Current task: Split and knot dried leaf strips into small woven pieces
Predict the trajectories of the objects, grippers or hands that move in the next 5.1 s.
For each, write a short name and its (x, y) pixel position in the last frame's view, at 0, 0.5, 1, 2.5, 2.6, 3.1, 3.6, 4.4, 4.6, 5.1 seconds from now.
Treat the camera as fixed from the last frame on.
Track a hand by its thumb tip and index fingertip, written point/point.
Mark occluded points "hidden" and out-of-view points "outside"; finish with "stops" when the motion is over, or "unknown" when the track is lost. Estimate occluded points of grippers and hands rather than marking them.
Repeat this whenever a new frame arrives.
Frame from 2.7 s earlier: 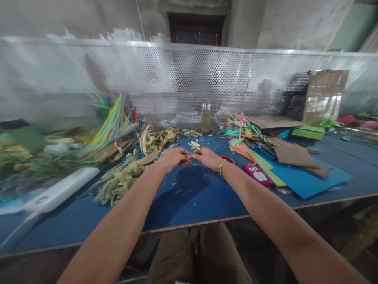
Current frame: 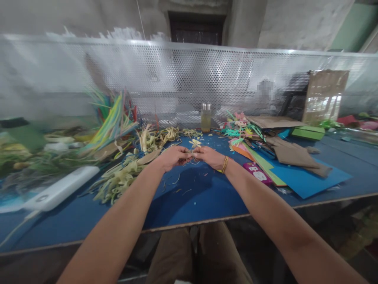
small woven dried leaf piece: (195, 147) (197, 147) (195, 147) (188, 144) (186, 143) (189, 145) (191, 149) (192, 146) stops
left hand: (194, 157)/(190, 157) (191, 152)/(191, 154) (193, 154)/(187, 154) (192, 149)/(186, 152) (188, 147)/(183, 150) (191, 147)/(188, 150) (189, 146)/(191, 152) (194, 152)/(191, 151) stops
right hand: (192, 156)/(193, 159) (194, 154)/(195, 155) (193, 154)/(196, 153) (192, 153)/(194, 155) (193, 157)/(194, 158) (192, 150)/(194, 150) (193, 150)/(195, 151) stops

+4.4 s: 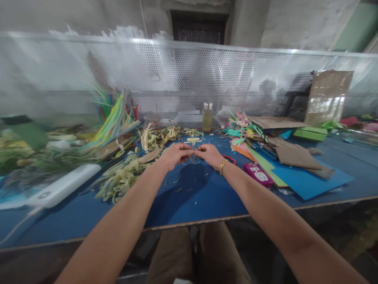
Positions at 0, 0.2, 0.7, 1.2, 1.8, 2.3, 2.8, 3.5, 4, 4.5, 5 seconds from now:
left hand: (195, 152)/(192, 150) (194, 153)/(191, 150) (194, 154)/(192, 151) (195, 152)/(192, 155) (194, 152)/(192, 155) (193, 155)/(191, 157) (192, 155)/(190, 157) (192, 157)/(192, 159) (191, 163)/(194, 160) (194, 154)/(194, 154) (193, 156)/(192, 157)

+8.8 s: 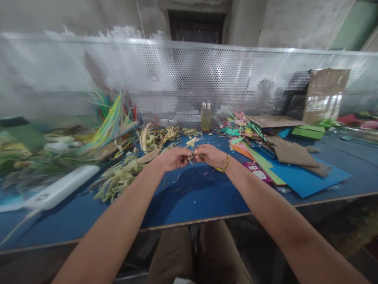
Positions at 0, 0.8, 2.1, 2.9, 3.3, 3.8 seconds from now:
small woven dried leaf piece: (193, 146) (192, 145) (193, 145) (190, 145) (193, 145) (203, 137)
right hand: (194, 153)/(196, 156) (192, 153)/(195, 154) (194, 153)/(196, 155) (193, 152)/(195, 152) (192, 148)/(194, 149) (202, 137)/(206, 141)

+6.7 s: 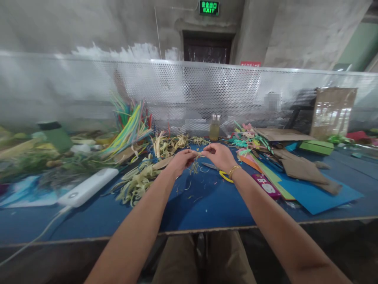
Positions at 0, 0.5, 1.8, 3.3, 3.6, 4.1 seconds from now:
small woven dried leaf piece: (197, 158) (197, 158) (195, 157) (198, 157) (205, 158) (205, 155)
left hand: (199, 154)/(195, 156) (200, 155)/(196, 156) (197, 155)/(194, 156) (203, 153)/(202, 154) (211, 155)/(211, 159) (207, 156)/(206, 161)
right hand: (201, 152)/(203, 153) (200, 153)/(201, 158) (196, 160)/(196, 165) (206, 151)/(205, 152) (207, 153)/(206, 155) (204, 154)/(202, 153)

